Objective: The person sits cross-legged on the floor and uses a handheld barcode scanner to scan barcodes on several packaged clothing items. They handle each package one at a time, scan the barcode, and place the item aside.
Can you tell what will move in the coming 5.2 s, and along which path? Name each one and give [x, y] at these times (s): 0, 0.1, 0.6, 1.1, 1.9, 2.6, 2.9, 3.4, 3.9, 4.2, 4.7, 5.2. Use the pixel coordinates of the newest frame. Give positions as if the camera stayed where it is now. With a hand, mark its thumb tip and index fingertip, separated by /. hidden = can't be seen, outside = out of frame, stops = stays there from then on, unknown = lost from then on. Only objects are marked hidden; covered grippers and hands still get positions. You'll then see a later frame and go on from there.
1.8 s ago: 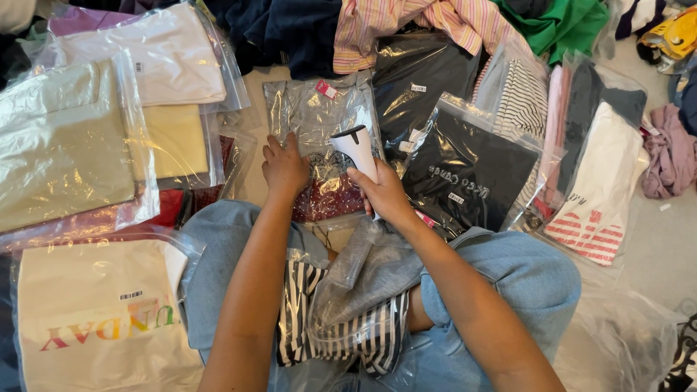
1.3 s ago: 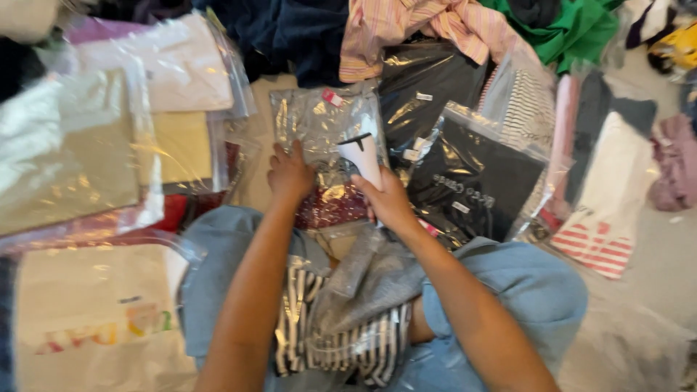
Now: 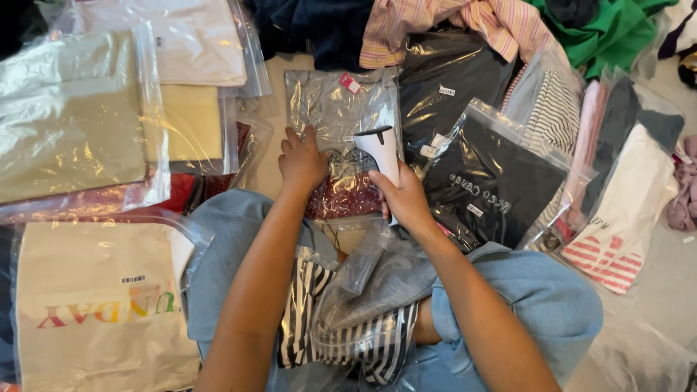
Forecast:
white handheld barcode scanner: [383, 156] [382, 159] [384, 156] [382, 159] [380, 157] [384, 159] [384, 156] [391, 151] [392, 154] [394, 151] [407, 146] [412, 141]
bagged gray and maroon lace-print garment: [343, 145] [343, 148] [342, 146] [342, 147] [340, 146] [344, 147] [342, 146] [348, 141] [346, 145] [349, 146] [292, 116] [99, 110]
left hand: [327, 157]/[307, 130] [327, 157]/[308, 131] [324, 156]/[308, 131] [324, 157]/[308, 131] [326, 155]/[308, 130] [320, 153]/[291, 143] [320, 152]/[280, 137] [322, 146]/[287, 134] [320, 150]/[299, 145] [329, 144]/[321, 128] [233, 99]/[206, 74] [88, 171]/[54, 145]
right hand: [371, 172]/[380, 176] [371, 172]/[379, 177] [373, 175]/[380, 177] [372, 177]/[379, 179] [370, 176]/[378, 177] [373, 176]/[381, 178] [372, 174]/[379, 176] [379, 171]/[387, 173] [377, 171]/[385, 173] [380, 169]/[387, 172] [390, 164]/[395, 170] [397, 158]/[400, 161]

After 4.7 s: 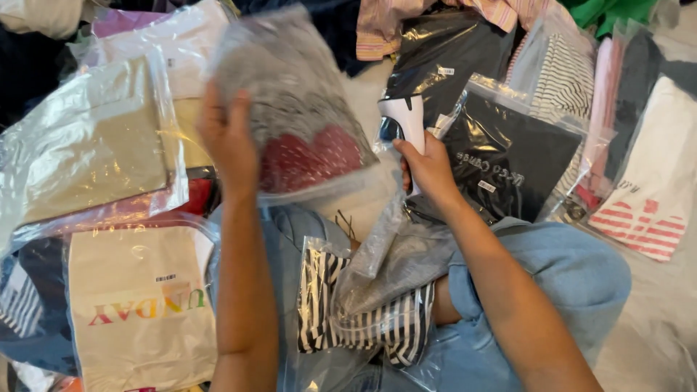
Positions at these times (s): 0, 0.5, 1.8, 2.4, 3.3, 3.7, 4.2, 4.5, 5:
white handheld barcode scanner: [409, 123] [414, 117] [446, 110] [471, 104] [439, 125] [430, 122] [422, 128] [394, 145] [395, 145]
bagged gray and maroon lace-print garment: [294, 106] [128, 124] [116, 140] stops
bagged black shirt with lettering: [510, 158] [510, 158] [347, 132] [305, 96] [348, 159] [351, 151] [346, 148] [338, 147] [345, 150]
left hand: [238, 96]/[212, 75] [123, 178]/[94, 158] [311, 161]/[307, 153] [273, 93]/[286, 94] [303, 158]/[283, 171] [318, 159]/[307, 159] [320, 150]/[316, 131] [306, 151]/[306, 143] [311, 145]/[310, 140]
right hand: [394, 142]/[401, 149] [400, 135]/[404, 139] [424, 123]/[430, 136] [449, 120]/[452, 129] [419, 137]/[425, 148] [410, 136]/[417, 145] [403, 143]/[410, 150] [385, 160]/[391, 164] [384, 163]/[391, 165]

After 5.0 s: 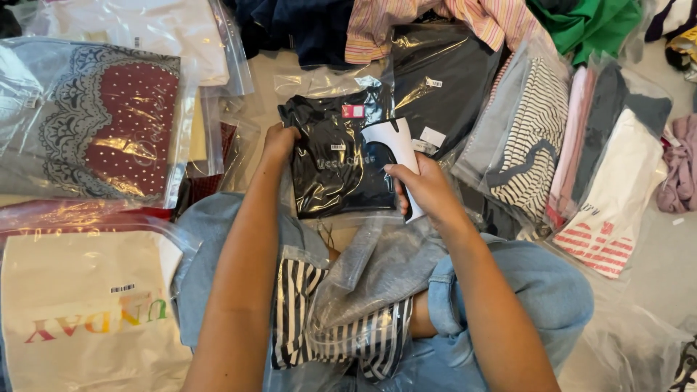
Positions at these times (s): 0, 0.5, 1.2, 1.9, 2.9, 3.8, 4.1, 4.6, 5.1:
bagged black shirt with lettering: [338, 148] [334, 150] [335, 140] [342, 128] stops
left hand: [299, 139]/[297, 134] [318, 140]/[303, 136] [308, 136]/[304, 122] [313, 125]/[311, 113] stops
right hand: [387, 167]/[393, 170] [378, 179]/[381, 180] [385, 171]/[389, 173] [381, 169]/[386, 171] [379, 169]/[384, 171] stops

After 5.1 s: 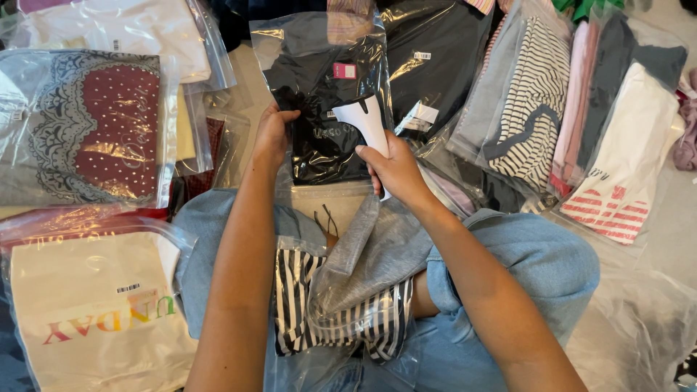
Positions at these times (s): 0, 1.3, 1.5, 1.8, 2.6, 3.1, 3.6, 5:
white handheld barcode scanner: [369, 126] [371, 134] [367, 140] [382, 137] [431, 133] [455, 135] [448, 132] [476, 122]
bagged black shirt with lettering: [323, 112] [327, 118] [328, 120] [335, 121] [42, 199] [64, 203] stops
bagged plain black garment: [430, 63] [430, 63] [430, 63] [430, 63] [430, 63] [430, 63] [420, 78] [361, 99]
left hand: [301, 112]/[298, 98] [301, 118]/[297, 101] [299, 121]/[293, 97] [306, 134]/[304, 121] [126, 240]/[62, 222] [326, 175]/[294, 144] [380, 130]/[378, 134] [361, 135]/[351, 144]
right hand: [359, 149]/[364, 147] [358, 155]/[363, 155] [356, 159]/[363, 160] [368, 155]/[377, 164] [414, 149]/[420, 154] [434, 150]/[441, 161] [425, 146]/[430, 154] [452, 137]/[458, 151]

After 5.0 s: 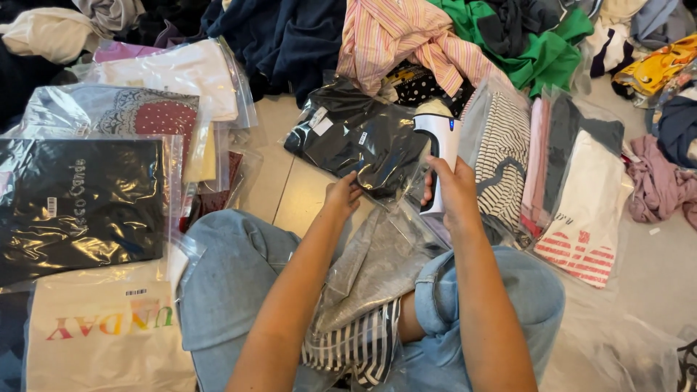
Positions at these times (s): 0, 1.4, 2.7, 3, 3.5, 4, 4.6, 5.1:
white handheld barcode scanner: [444, 144] [407, 155] [432, 147] [434, 147] [435, 146] [437, 145] [433, 148] [391, 169]
bagged plain black garment: [357, 138] [332, 161] [332, 159] [332, 157] [333, 155] [334, 156] [342, 164] [333, 163]
left hand: [356, 169]/[347, 179] [317, 187]/[296, 189] [337, 229]/[351, 192] [346, 236]/[354, 190] [356, 226]/[364, 191] [359, 222]/[361, 197] [380, 213]/[373, 203] [334, 190]/[313, 173]
right hand: [427, 155]/[431, 166] [393, 172]/[400, 178] [417, 160]/[419, 163] [419, 161]/[420, 161] [419, 159]/[422, 162] [420, 159]/[422, 162] [417, 160]/[420, 166] [379, 185]/[386, 188]

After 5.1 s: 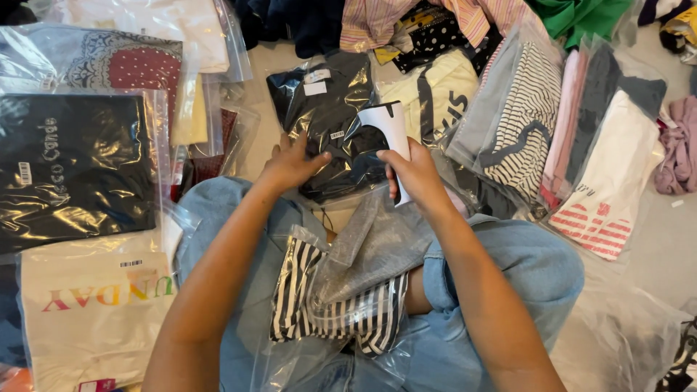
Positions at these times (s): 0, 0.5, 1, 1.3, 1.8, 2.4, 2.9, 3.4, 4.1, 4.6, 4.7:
white handheld barcode scanner: [393, 134] [373, 145] [376, 145] [374, 145] [372, 147] stops
left hand: [330, 155]/[307, 135] [307, 138]/[280, 120] [321, 154]/[335, 142] [317, 143]/[304, 114] [318, 157]/[309, 123] [322, 154]/[302, 121] [325, 158]/[301, 121] [329, 163]/[302, 120] stops
right hand: [379, 152]/[387, 156] [364, 166]/[371, 167] [367, 165]/[373, 165] [366, 166]/[372, 165] [364, 166]/[369, 167] stops

